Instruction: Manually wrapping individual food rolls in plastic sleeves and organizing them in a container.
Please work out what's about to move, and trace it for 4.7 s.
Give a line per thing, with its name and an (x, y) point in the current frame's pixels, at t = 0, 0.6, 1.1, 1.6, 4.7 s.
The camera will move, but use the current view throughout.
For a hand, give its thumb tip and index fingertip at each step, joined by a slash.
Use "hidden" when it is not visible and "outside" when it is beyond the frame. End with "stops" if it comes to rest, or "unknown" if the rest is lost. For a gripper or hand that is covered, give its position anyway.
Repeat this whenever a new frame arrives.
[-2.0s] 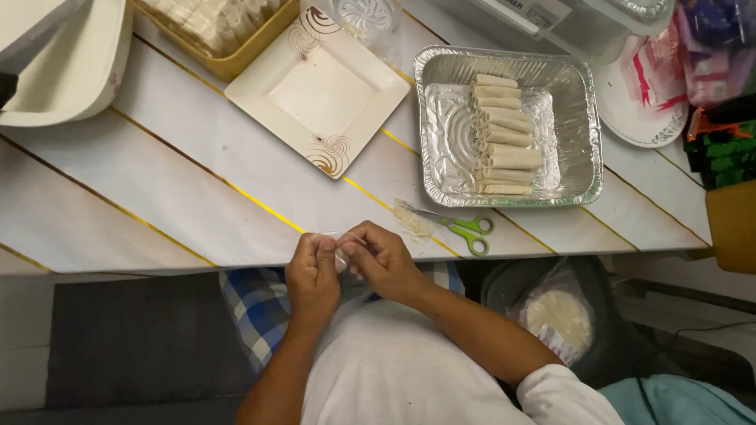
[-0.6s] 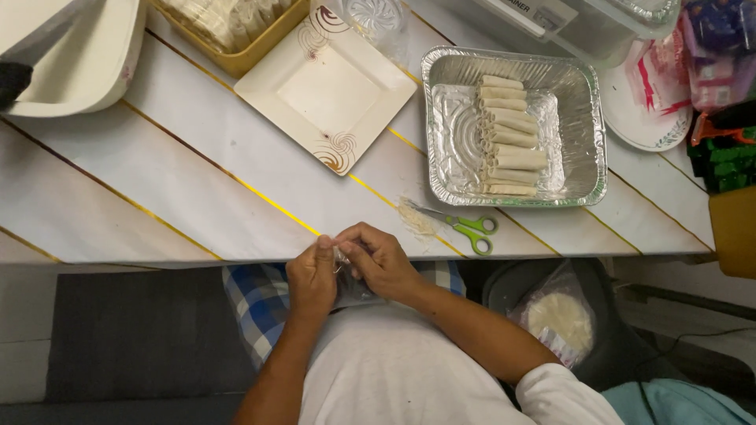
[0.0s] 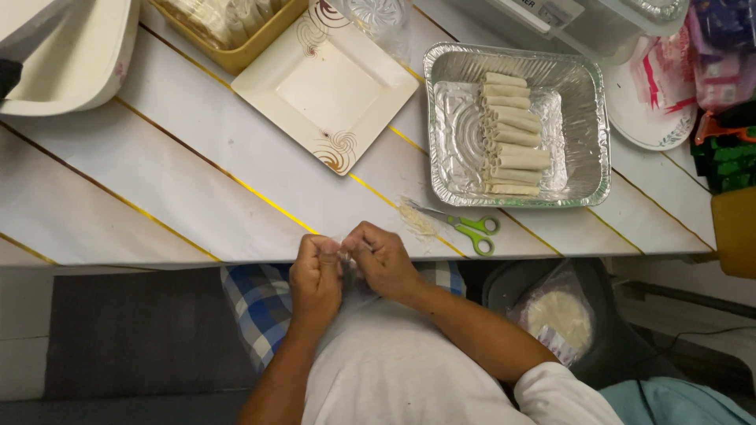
clear plastic sleeve: (351, 281) (349, 271) (346, 270) (342, 273) (320, 243)
left hand: (327, 239)/(335, 257) (333, 242)/(339, 261) (320, 235)/(332, 240) (321, 234)/(334, 257) (298, 384)/(278, 375)
right hand: (347, 239)/(349, 257) (353, 228)/(355, 250) (350, 235)/(347, 238) (347, 240)/(348, 248) (354, 225)/(350, 225)

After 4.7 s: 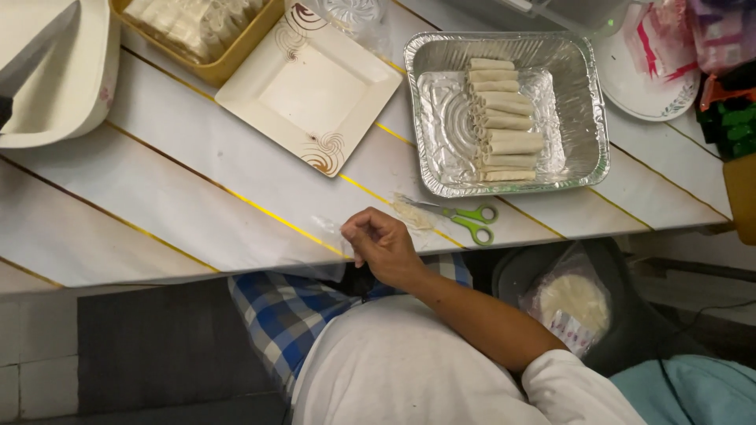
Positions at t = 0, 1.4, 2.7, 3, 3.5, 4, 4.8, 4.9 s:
clear plastic sleeve: (314, 250) (313, 257) (310, 253) (308, 252) (306, 248) (304, 245) (298, 242) (295, 245)
left hand: (297, 394)/(276, 387) (299, 223)/(305, 220) (315, 210)/(301, 235) (317, 205)/(300, 231) (316, 200)/(312, 208) (317, 210)/(308, 209) (298, 202)/(298, 208) (300, 203)/(299, 210)
right hand: (347, 230)/(343, 230) (330, 244)/(332, 242) (336, 218)/(336, 229) (328, 229)/(330, 228) (330, 225)/(336, 234) (332, 224)/(333, 224) (328, 225)/(328, 225) (331, 217)/(329, 226)

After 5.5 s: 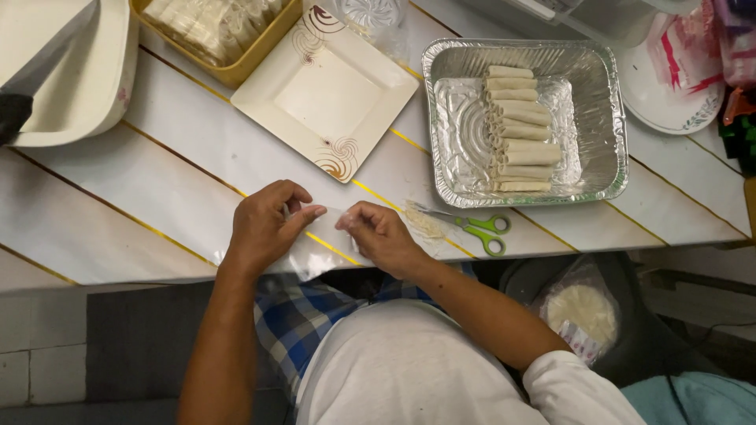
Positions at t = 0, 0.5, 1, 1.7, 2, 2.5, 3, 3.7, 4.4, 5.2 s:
clear plastic sleeve: (301, 249) (309, 253) (322, 253) (319, 256) (318, 258) (318, 261) (322, 253) (323, 240) (320, 243) (270, 254)
left hand: (321, 210)/(309, 203) (339, 222)/(337, 211) (320, 216)/(321, 230) (304, 217)/(307, 237) (311, 221)/(311, 241) (322, 223)/(309, 253) (320, 240)/(318, 234) (308, 230)/(303, 227) (300, 229)/(299, 228) (188, 249)/(186, 251)
right hand: (343, 220)/(340, 227) (341, 221)/(338, 229) (364, 205)/(351, 232) (354, 224)/(350, 235) (344, 235)/(342, 228) (343, 231)/(343, 242) (366, 194)/(360, 199) (383, 165)/(382, 171) (379, 169)/(376, 169) (354, 214)/(342, 212)

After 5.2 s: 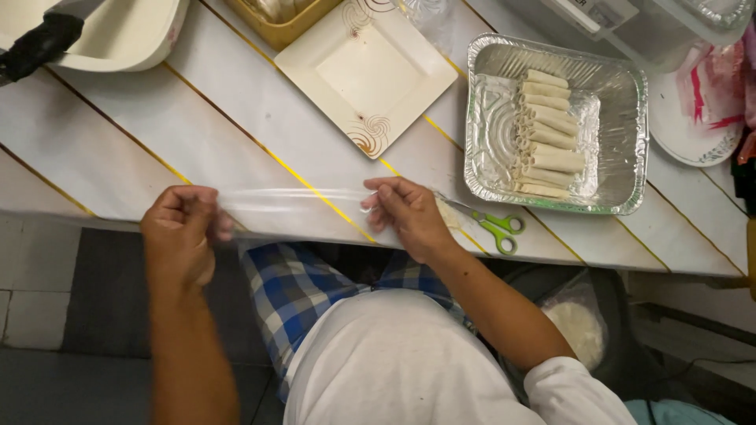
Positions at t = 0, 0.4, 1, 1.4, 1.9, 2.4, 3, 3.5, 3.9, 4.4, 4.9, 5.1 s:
clear plastic sleeve: (293, 213) (290, 208) (301, 201) (300, 215) (283, 213) (283, 215) (292, 197) (297, 181) (285, 186) (276, 186) (292, 185) (293, 185)
left hand: (213, 194)/(211, 196) (205, 169)/(207, 173) (229, 161)/(222, 169) (226, 187)/(215, 185) (200, 185)/(198, 205) (197, 194)/(207, 208) (222, 172)/(212, 173) (340, 193)/(339, 182) (358, 209)/(341, 179) (336, 204)/(321, 184) (353, 207)/(340, 194) (353, 205)/(343, 197)
right hand: (381, 186)/(368, 183) (384, 193)/(357, 194) (380, 195)/(375, 200) (369, 189)/(372, 205) (370, 180)/(367, 202) (362, 180)/(359, 194) (354, 176)/(356, 199) (353, 185)/(363, 202) (353, 182)/(351, 196) (348, 197)/(342, 198) (351, 197)/(346, 190) (362, 186)/(358, 193)

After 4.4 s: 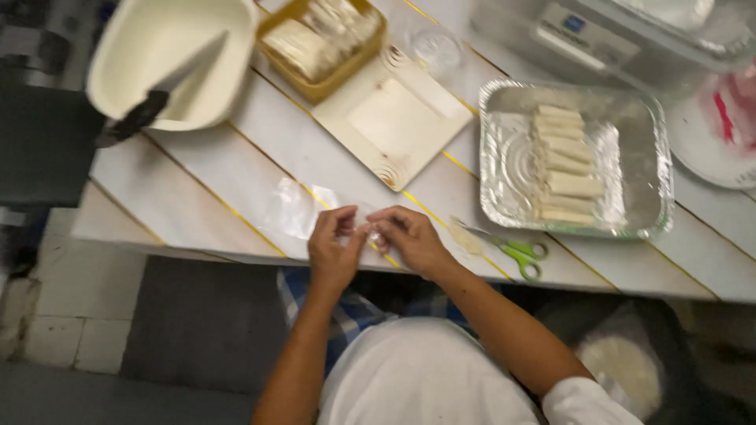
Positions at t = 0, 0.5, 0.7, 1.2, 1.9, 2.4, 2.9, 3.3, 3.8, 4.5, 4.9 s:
left hand: (368, 228)/(355, 211) (383, 230)/(371, 219) (382, 228)/(373, 221) (382, 227)/(377, 222) (387, 228)/(380, 207) (387, 230)/(378, 212) (384, 225)/(375, 217) (382, 227)/(373, 219) (373, 220)/(370, 222) (375, 229)/(374, 231) (374, 230)/(373, 233)
right hand: (378, 222)/(373, 223) (381, 221)/(376, 215) (390, 212)/(387, 218) (380, 220)/(381, 220) (387, 216)/(381, 210) (390, 212)/(388, 227) (383, 216)/(386, 228) (379, 214)/(378, 229) (378, 223)/(384, 230) (381, 229)/(379, 230) (380, 229)/(378, 229)

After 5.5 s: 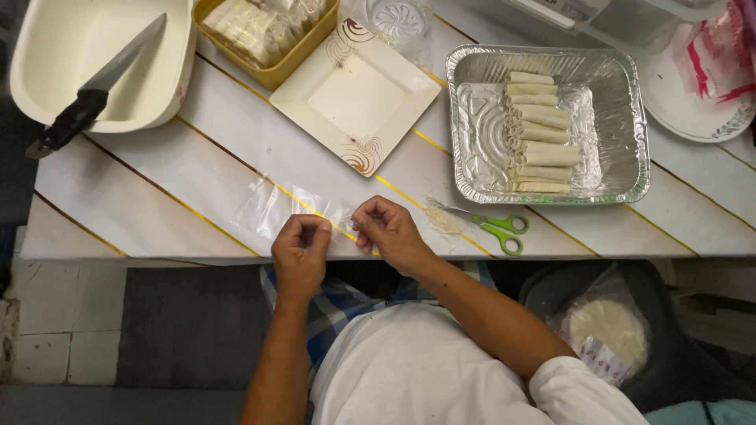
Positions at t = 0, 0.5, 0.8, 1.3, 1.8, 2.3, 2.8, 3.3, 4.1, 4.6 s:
clear plastic sleeve: (293, 214) (296, 216) (294, 217) (294, 224) (294, 234) (287, 248) (289, 249) (297, 242) (320, 216) (321, 211)
left hand: (327, 223)/(328, 225) (328, 226)/(328, 226) (317, 227)/(314, 228) (325, 237)/(336, 235) (350, 245)/(364, 238) (345, 250)/(343, 248) (328, 251)/(333, 272) (333, 257)/(335, 269) (341, 248)/(337, 239) (349, 240)/(346, 237)
right hand: (355, 217)/(354, 220) (353, 226)/(352, 228) (355, 229)/(355, 230) (357, 234)/(356, 233) (357, 238)/(341, 234) (342, 264)/(331, 238) (356, 265)/(345, 258) (352, 245)/(351, 247) (343, 249)/(331, 211) (352, 251)/(336, 209)

